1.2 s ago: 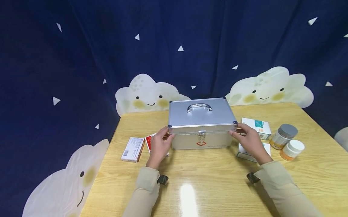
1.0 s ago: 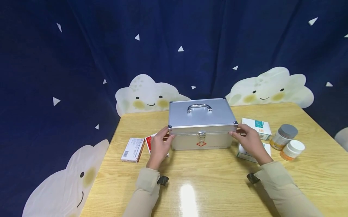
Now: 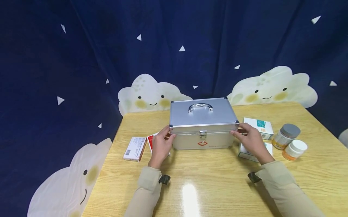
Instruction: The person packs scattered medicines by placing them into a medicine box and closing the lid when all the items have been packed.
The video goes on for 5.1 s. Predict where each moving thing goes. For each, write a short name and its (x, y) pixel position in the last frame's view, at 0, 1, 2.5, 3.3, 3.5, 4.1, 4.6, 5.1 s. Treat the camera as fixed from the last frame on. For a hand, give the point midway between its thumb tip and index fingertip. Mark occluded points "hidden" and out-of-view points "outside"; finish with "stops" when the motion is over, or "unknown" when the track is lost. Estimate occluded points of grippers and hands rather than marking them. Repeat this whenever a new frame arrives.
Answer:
left hand: (176, 130) (174, 127) (174, 119) (174, 113) (173, 112) (172, 110) stops
right hand: (234, 129) (234, 125) (235, 116) (236, 108) (236, 107) stops

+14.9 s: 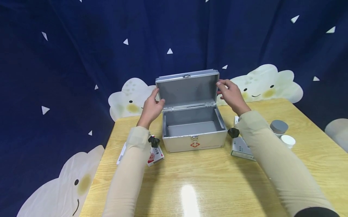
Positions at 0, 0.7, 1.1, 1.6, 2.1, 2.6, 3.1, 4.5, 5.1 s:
left hand: (163, 93) (158, 107) (157, 117) (164, 122) (171, 125) stops
right hand: (219, 82) (233, 84) (241, 90) (248, 98) (268, 104) (283, 108) (290, 112) (289, 116) (276, 118)

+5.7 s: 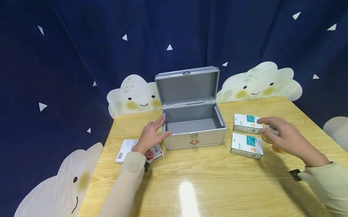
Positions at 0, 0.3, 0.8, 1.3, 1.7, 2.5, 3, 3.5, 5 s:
right hand: (260, 127) (253, 131) (243, 135) (236, 141) (233, 144) (235, 144) (235, 144) (234, 145) (240, 137)

